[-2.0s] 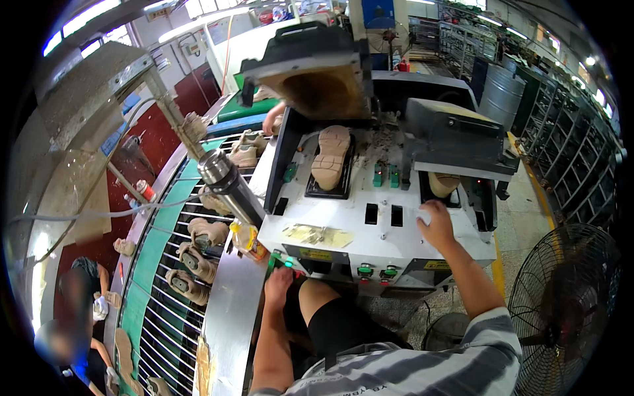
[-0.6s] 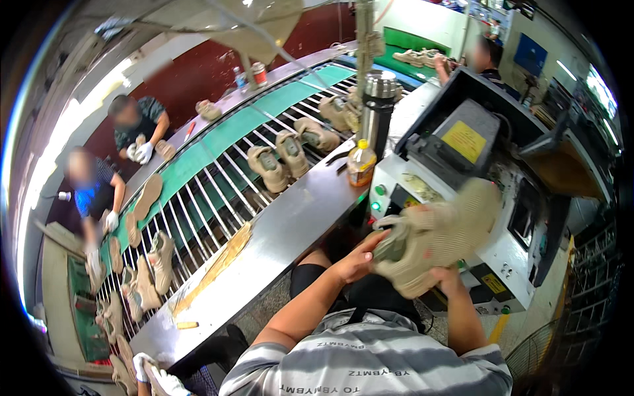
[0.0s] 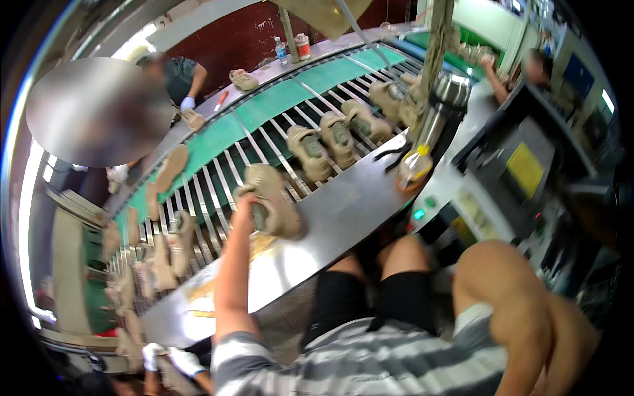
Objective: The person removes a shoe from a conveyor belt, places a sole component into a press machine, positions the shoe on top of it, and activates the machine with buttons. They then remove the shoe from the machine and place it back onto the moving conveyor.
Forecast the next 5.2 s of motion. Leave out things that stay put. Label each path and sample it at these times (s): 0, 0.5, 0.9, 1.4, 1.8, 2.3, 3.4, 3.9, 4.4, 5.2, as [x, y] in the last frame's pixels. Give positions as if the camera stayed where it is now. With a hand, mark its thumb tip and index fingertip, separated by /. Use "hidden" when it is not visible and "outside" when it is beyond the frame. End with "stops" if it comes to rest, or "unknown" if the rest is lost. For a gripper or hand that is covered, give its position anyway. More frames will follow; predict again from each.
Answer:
beige knit sneaker: [270, 202] [258, 185] [274, 173] stops
beige knit sneaker: [161, 262] [161, 262] [161, 262] [161, 262] [161, 262] [161, 262] [166, 257] [184, 284] [402, 252] [578, 251]
left hand: [258, 198]/[261, 194] [256, 191]/[246, 189] [290, 265]/[291, 266] [289, 258]/[289, 260] [283, 261]/[284, 260] [173, 297]/[172, 291] [158, 272]/[161, 270] [190, 308]/[192, 297] [355, 285]/[365, 252] [312, 249]/[314, 249]
right hand: outside [507, 356]/[478, 346] outside unknown

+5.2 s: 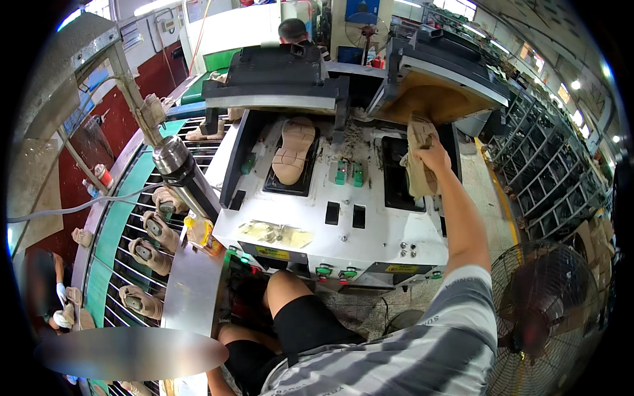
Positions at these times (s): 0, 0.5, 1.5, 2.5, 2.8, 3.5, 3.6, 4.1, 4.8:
beige knit sneaker: [293, 149] [293, 149] [293, 149] [306, 153] [221, 211] [134, 329] [133, 326] [133, 316] [133, 316]
beige knit sneaker: [421, 156] [410, 163] [404, 174] stops
beige knit sneaker: [84, 342] [84, 342] [84, 342] [84, 342] [84, 342] [84, 342] [84, 342] [84, 342] [86, 312]
left hand: [203, 344]/[205, 342] [232, 318]/[234, 316] [224, 318]/[227, 318] [200, 347]/[200, 346] [191, 326]/[193, 311] [129, 337]/[129, 332] [127, 329]/[123, 323] [119, 330]/[115, 335] [98, 334]/[86, 324]
right hand: [416, 155]/[436, 136] [406, 171]/[419, 161] [310, 296]/[307, 287] [290, 175]/[319, 159] [224, 238]/[228, 214] [180, 290]/[186, 292] [176, 285]/[179, 282] [186, 280]/[188, 278] [184, 286]/[183, 283]

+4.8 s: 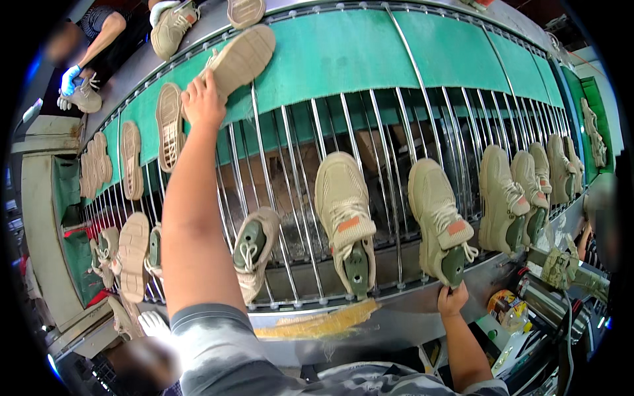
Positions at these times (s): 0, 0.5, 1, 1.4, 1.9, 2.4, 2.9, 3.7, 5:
beige knit sneaker: [507, 389] [507, 389] [507, 389] [507, 389] [507, 389] [507, 389] [507, 389] [514, 378] [299, 346]
beige knit sneaker: [238, 61] [243, 196] [395, 379] outside [516, 369] [547, 333] [538, 348] [538, 348] hidden
left hand: [216, 101]/[209, 69] [223, 259]/[215, 222] [366, 390]/[395, 373] outside [379, 347]/[382, 345] [418, 314]/[418, 313] [440, 303]/[443, 294] [387, 338]/[394, 331] [305, 362]/[283, 353]
right hand: [447, 284]/[451, 281] [447, 280]/[450, 283] [420, 339]/[422, 321] [458, 391]/[451, 390] [516, 374]/[524, 361] [554, 329]/[555, 332] [520, 354]/[530, 351] [514, 378]/[516, 383] [409, 381]/[415, 371]

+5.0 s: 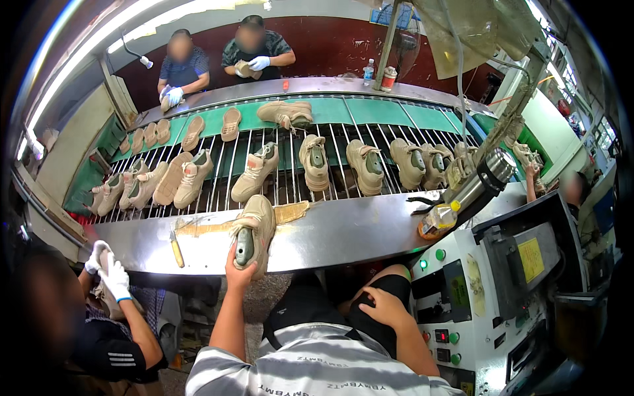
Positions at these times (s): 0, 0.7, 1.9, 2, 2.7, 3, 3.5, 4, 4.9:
beige knit sneaker: [254, 235] [290, 172] [310, 167] stops
left hand: [252, 263]/[237, 244] [293, 184]/[280, 169] [200, 316]/[201, 317] [184, 310]/[186, 310] [174, 285]/[179, 281] [262, 292]/[259, 294] [272, 242]/[269, 250] [269, 249]/[265, 256] [279, 248]/[276, 254]
right hand: [364, 305]/[367, 290] [377, 306]/[377, 305] [378, 323]/[378, 321] [376, 318]/[377, 317] [379, 309]/[380, 308] [397, 318]/[399, 317] [480, 347]/[481, 345] [482, 352]/[484, 349] [481, 335]/[482, 335]

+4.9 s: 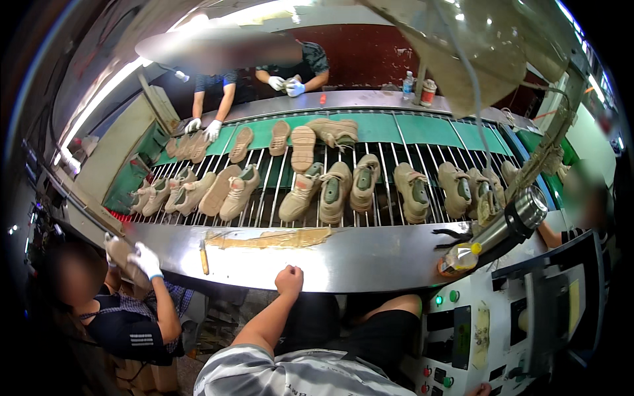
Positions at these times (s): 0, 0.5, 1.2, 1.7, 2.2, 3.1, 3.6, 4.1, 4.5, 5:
beige knit sneaker: [302, 148] [302, 148] [306, 141] [284, 162] [272, 267] outside outside stops
left hand: [297, 268]/[295, 273] [293, 249]/[292, 256] [314, 160]/[295, 150] [275, 163]/[273, 161] [243, 284]/[266, 265] [336, 293]/[323, 306] [344, 303]/[334, 311] [412, 368]/[400, 365] outside outside
right hand: [475, 382]/[477, 381] [364, 252]/[366, 249] [359, 259]/[361, 259] [355, 257]/[359, 255] [350, 260]/[350, 259] outside unknown

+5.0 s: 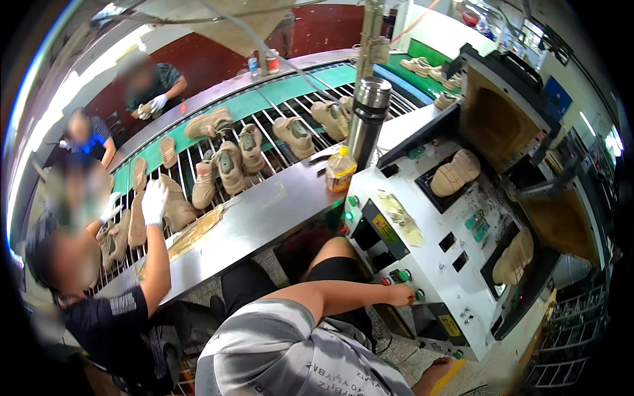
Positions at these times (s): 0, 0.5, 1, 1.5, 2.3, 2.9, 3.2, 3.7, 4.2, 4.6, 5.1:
beige knit sneaker: [455, 172] [455, 172] [457, 170] [461, 173] [438, 178] [438, 178] [438, 178] [454, 166] [464, 164] [381, 170] [202, 166]
left hand: [411, 300]/[406, 302] [265, 259]/[265, 274] [195, 267]/[203, 284] [150, 259]/[176, 243] [178, 254]/[219, 220] [209, 243]/[242, 223] [229, 240]/[260, 227] [223, 251]/[234, 251] [221, 251]/[231, 249] [238, 227]/[255, 217] [209, 183]/[209, 176]
right hand: [450, 354]/[445, 357] [426, 210]/[435, 204] [445, 161]/[463, 165] [451, 167]/[466, 169] [210, 275]/[212, 259] [229, 260]/[232, 253] [251, 251]/[251, 248] [439, 165]/[460, 159] [447, 177]/[473, 184] [377, 194]/[385, 188] [285, 200]/[289, 198]

